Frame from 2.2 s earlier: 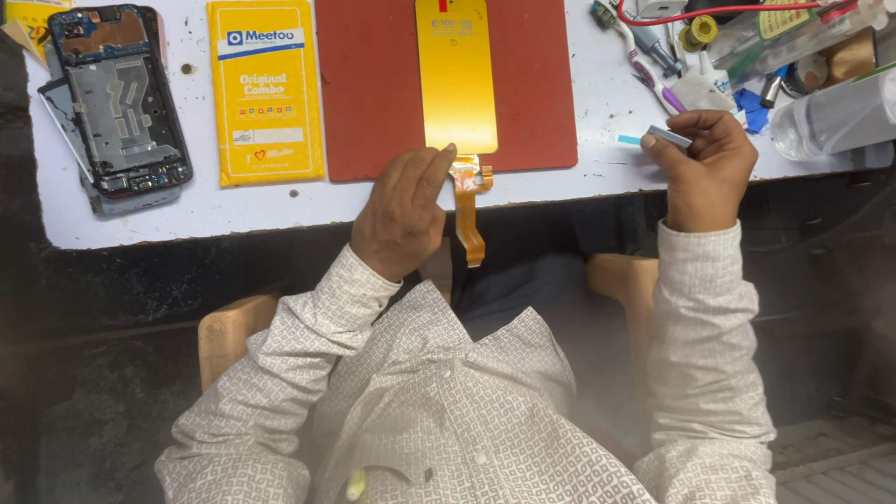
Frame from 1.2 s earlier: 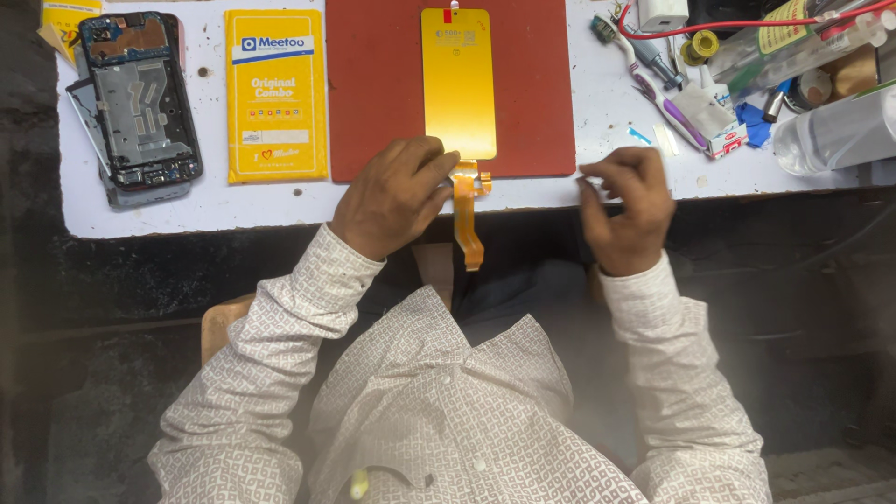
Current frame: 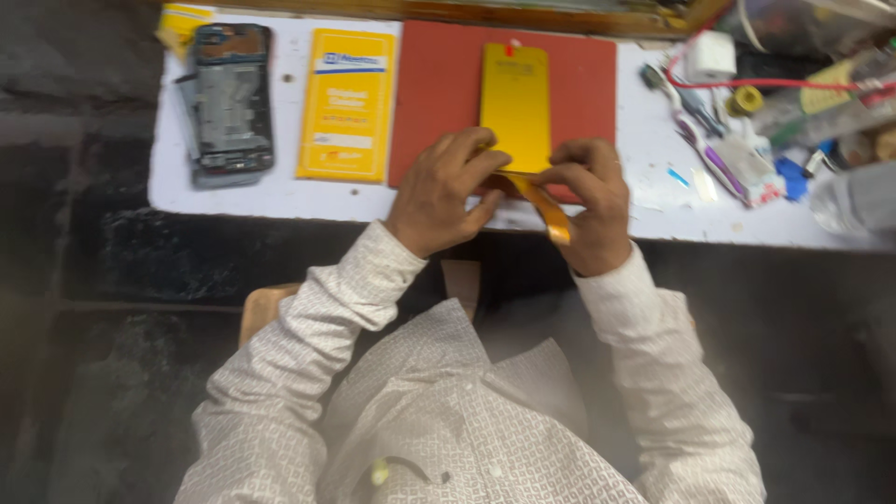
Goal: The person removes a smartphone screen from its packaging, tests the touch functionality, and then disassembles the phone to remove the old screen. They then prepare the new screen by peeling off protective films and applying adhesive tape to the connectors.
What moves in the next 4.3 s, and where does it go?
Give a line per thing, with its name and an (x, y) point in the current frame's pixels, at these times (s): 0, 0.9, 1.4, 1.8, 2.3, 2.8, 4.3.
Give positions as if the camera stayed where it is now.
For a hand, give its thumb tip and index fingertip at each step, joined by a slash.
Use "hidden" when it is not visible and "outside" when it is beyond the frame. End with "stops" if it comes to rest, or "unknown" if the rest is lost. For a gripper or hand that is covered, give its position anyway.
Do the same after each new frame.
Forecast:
yellow-backed phone screen with flex cable: (514, 109) (565, 54) (547, 62) (530, 82) stops
left hand: (495, 195)/(499, 163) (611, 83)/(522, 21) (554, 7)/outside (531, 37)/(544, 10) (534, 58)/(549, 15) (532, 61)/(547, 13) (558, 9)/(552, 22)
right hand: (531, 188)/(544, 176) (591, 39)/(567, 32) (628, 72)/(669, 40) (575, 63)/(598, 0) (559, 41)/(563, 20) (549, 45)/(550, 31) (545, 45)/(546, 32)

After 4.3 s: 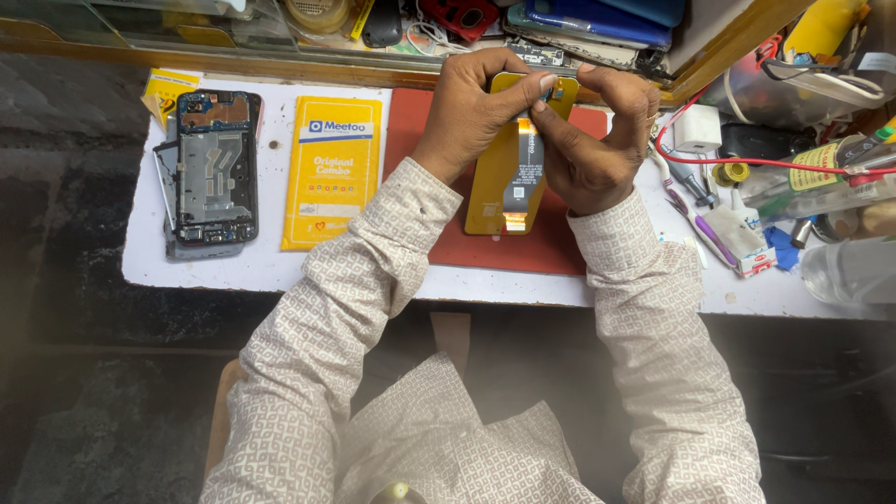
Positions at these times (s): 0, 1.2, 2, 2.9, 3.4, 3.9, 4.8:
yellow-backed phone screen with flex cable: (518, 154) (527, 155) (508, 201) (503, 208) (506, 201) (506, 186) (506, 186)
left hand: (548, 81)/(542, 92) (535, 88)/(517, 97) (505, 148)/(498, 129) (488, 172)/(475, 141) (482, 167)/(468, 147) (482, 136)/(473, 123) (515, 229)/(513, 216)
right hand: (536, 115)/(537, 105) (565, 142)/(560, 127) (585, 120)/(580, 105) unknown

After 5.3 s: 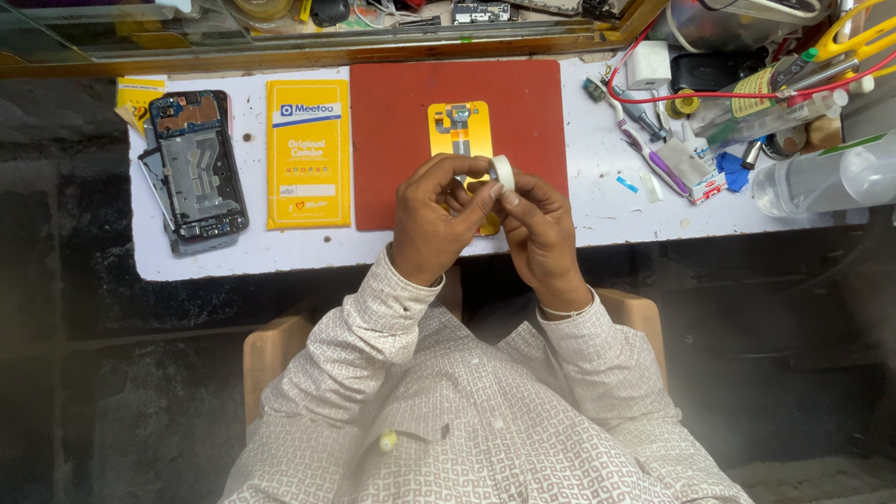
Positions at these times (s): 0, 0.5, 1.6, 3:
right hand: (512, 198)/(498, 184) (502, 202)/(497, 194) (496, 198)/(489, 192) (522, 182)/(518, 167)

